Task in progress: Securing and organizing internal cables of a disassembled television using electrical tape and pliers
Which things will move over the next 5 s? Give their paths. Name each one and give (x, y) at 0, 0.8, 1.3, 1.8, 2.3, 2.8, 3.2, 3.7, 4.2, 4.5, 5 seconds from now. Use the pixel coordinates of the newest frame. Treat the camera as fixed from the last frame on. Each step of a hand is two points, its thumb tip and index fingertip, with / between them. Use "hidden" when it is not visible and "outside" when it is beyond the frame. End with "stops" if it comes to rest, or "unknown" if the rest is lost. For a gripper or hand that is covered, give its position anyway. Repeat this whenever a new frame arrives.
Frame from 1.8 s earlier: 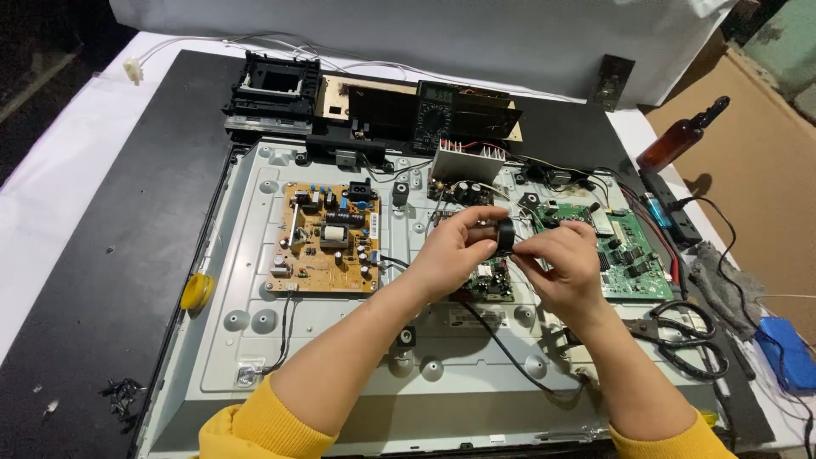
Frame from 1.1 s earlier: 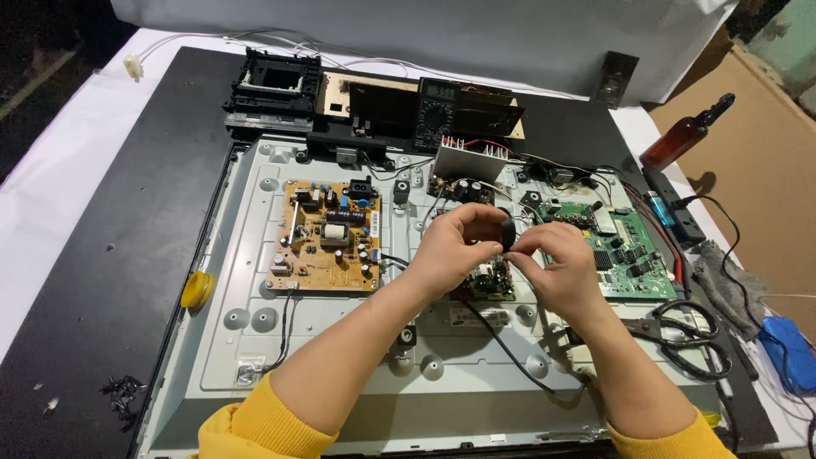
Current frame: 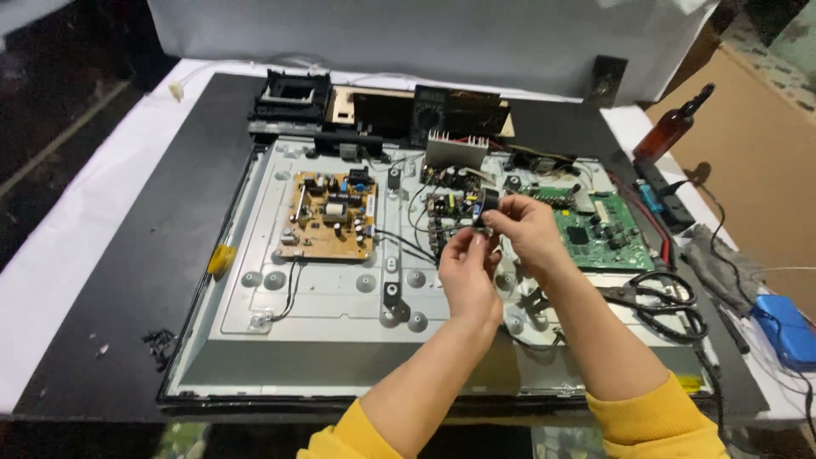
left hand: (478, 235)/(470, 232) (481, 228)/(462, 228) (486, 234)/(462, 229) (488, 230)/(461, 227) (489, 231)/(463, 231) (488, 233)/(463, 229) (487, 235)/(464, 229) (490, 234)/(463, 227) (494, 233)/(461, 229) (495, 231)/(464, 228) (484, 236)/(461, 227)
right hand: (482, 216)/(490, 214) (483, 228)/(490, 224) (483, 227)/(490, 223) (484, 231)/(492, 229) (488, 232)/(494, 231) (497, 221)/(506, 220) (501, 219)/(508, 221) (491, 230)/(500, 228) (488, 234)/(494, 229) (489, 231)/(496, 228) (494, 225)/(501, 225)

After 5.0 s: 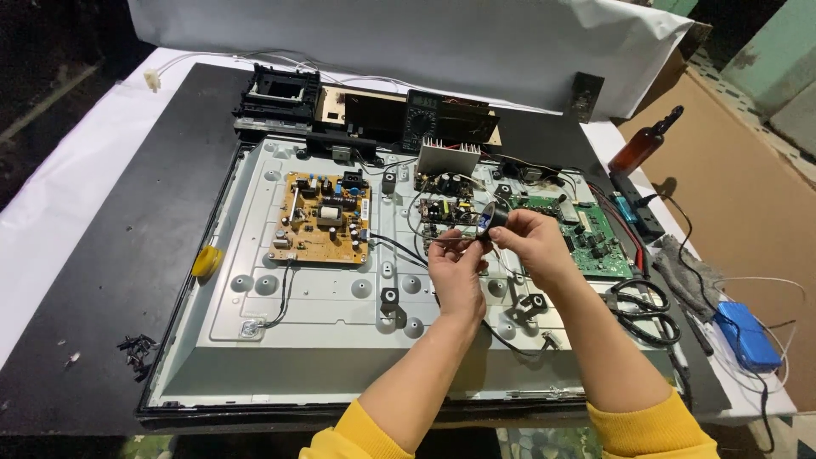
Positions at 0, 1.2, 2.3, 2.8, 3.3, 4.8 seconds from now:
right hand: (490, 232)/(497, 232) (497, 235)/(501, 227) (497, 218)/(499, 224) (505, 218)/(506, 217) (489, 237)/(490, 236) (486, 250)/(498, 255)

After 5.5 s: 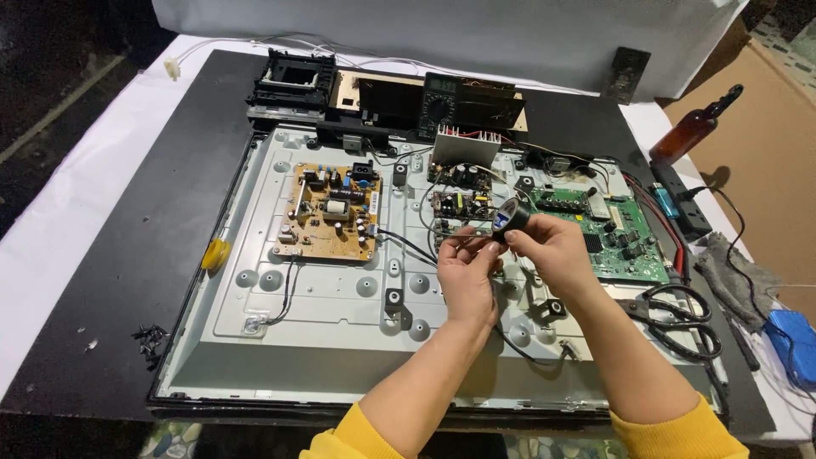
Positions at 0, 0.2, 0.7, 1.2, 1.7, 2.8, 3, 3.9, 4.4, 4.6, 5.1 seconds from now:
black electrical tape roll: (509, 221) (505, 217) (504, 218) (502, 219) (494, 215) (494, 215) (498, 217) (521, 227) (518, 226) (520, 222) (525, 204)
thin gray spliced wire: (479, 237) (479, 238) (479, 235) (480, 237) (480, 239) (477, 236) (477, 237) (482, 241) (491, 222) (494, 222) (499, 205)
left hand: (497, 246)/(470, 231) (496, 244)/(470, 229) (496, 244)/(469, 228) (495, 242)/(467, 229) (495, 241)/(466, 230) (498, 240)/(461, 226) (498, 242)/(464, 227) (499, 246)/(474, 236) (486, 242)/(485, 230) (493, 241)/(499, 206) (501, 227)/(509, 185)
right hand: (505, 236)/(510, 237) (499, 237)/(502, 229) (505, 243)/(504, 224) (505, 246)/(515, 214) (497, 237)/(499, 238) (506, 242)/(498, 240) (513, 244)/(510, 229) (512, 235)/(508, 243) (541, 221)/(521, 230) (536, 218)/(521, 218) (538, 211)/(521, 196)

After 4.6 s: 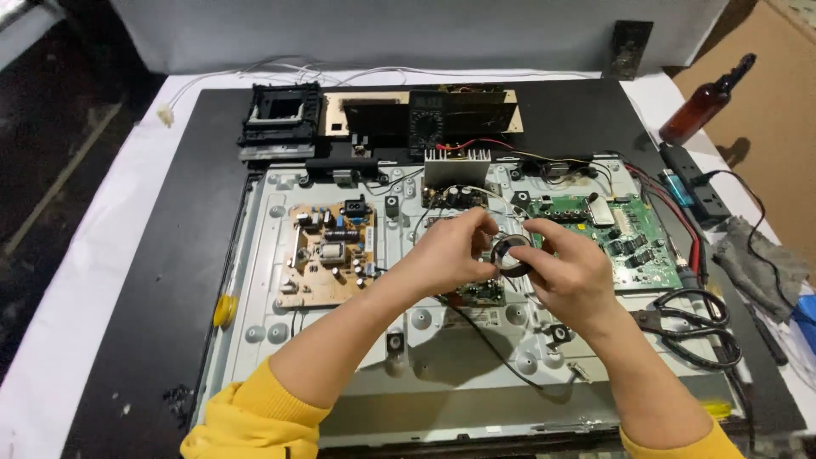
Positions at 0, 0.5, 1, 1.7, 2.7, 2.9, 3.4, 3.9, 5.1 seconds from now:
black electrical tape roll: (513, 255) (517, 234) (517, 237) (497, 254) (499, 248) (503, 248) (492, 241) (493, 246) (488, 241)
large black scissors: (663, 325) (663, 325) (663, 325) (663, 325) (663, 325) (663, 325) (663, 317) (666, 322) (590, 296)
thin gray spliced wire: (487, 254) (491, 235) (491, 253) (469, 262) (471, 259) (475, 260) (475, 259) (474, 262) (468, 263)
left hand: (488, 273)/(492, 234) (495, 260)/(500, 212) (482, 291)/(474, 277) (483, 266)/(448, 259) (485, 265)/(454, 256) (484, 268)/(451, 256) (479, 269)/(451, 251) (481, 271)/(456, 252) (478, 269)/(464, 251)
right hand: (530, 249)/(513, 251) (531, 240)/(512, 228) (534, 247)/(507, 228) (512, 248)/(488, 254) (516, 238)/(491, 240) (516, 242)/(491, 239) (715, 341)/(701, 323) (718, 346)/(684, 304) (598, 332)/(570, 290)

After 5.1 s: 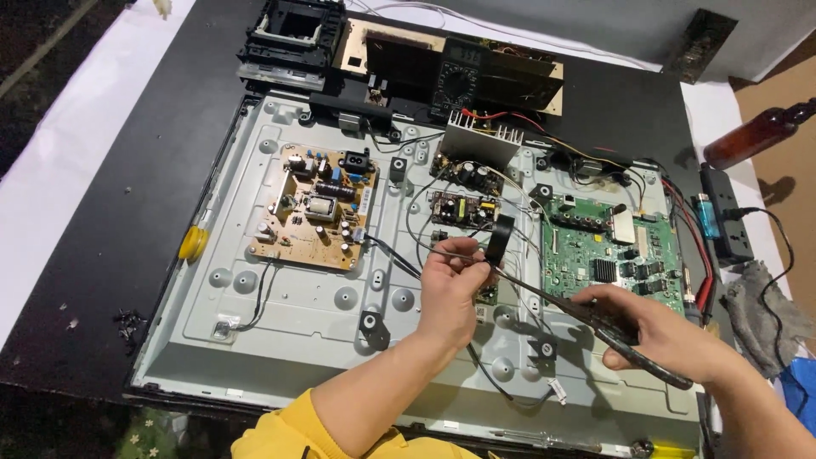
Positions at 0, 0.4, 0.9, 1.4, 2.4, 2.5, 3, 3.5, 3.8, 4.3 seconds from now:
black electrical tape roll: (500, 238) (502, 243) (515, 249) (517, 249) (521, 253) (523, 253) (516, 250) (520, 249) (529, 253) (518, 251)
large black scissors: (595, 324) (604, 328) (591, 323) (585, 321) (586, 318) (585, 316) (579, 315) (580, 316) (594, 323) (580, 320)
left hand: (481, 267)/(471, 243) (484, 273)/(474, 243) (493, 280)/(479, 242) (494, 282)/(476, 242) (503, 285)/(481, 252) (502, 286)/(480, 252) (504, 286)/(482, 252) (503, 285)/(483, 251) (506, 287)/(489, 253) (500, 284)/(484, 251)
right hand: (593, 365)/(574, 309) (603, 368)/(579, 310) (583, 362)/(563, 304) (576, 357)/(559, 301) (574, 359)/(561, 306) (572, 356)/(564, 308) (570, 356)/(555, 298) (571, 357)/(561, 296) (589, 362)/(564, 296) (572, 358)/(557, 300)

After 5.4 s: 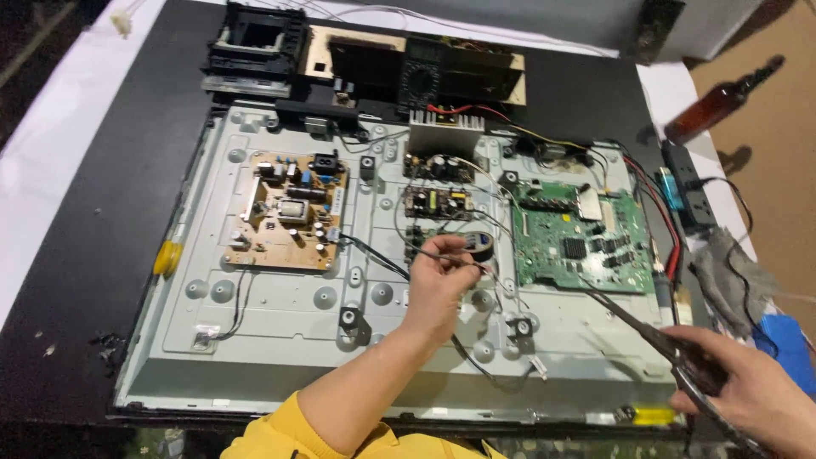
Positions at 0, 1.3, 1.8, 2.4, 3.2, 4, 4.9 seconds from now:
black electrical tape roll: (478, 245) (478, 245) (478, 263) (485, 257) (567, 146) (573, 171) (502, 175)
large black scissors: (671, 351) (635, 351) stops
thin gray spliced wire: (463, 261) (468, 260) (441, 273) hidden hidden hidden hidden
thin dark lead wire: (495, 217) (495, 217) (495, 217) (495, 217) (524, 235) (494, 213) (485, 198)
left hand: (472, 272)/(462, 244) (476, 267)/(453, 244) (442, 331)/(442, 282) (477, 200)/(485, 183) (506, 262)/(510, 261) (476, 217)/(479, 214) (473, 192)/(474, 189)
right hand: (675, 408)/(669, 338) (476, 268)/(484, 275) (508, 275)/(494, 256) (503, 275)/(496, 258) (577, 159)/(576, 173) (593, 149)/(576, 173) (484, 218)/(511, 168)

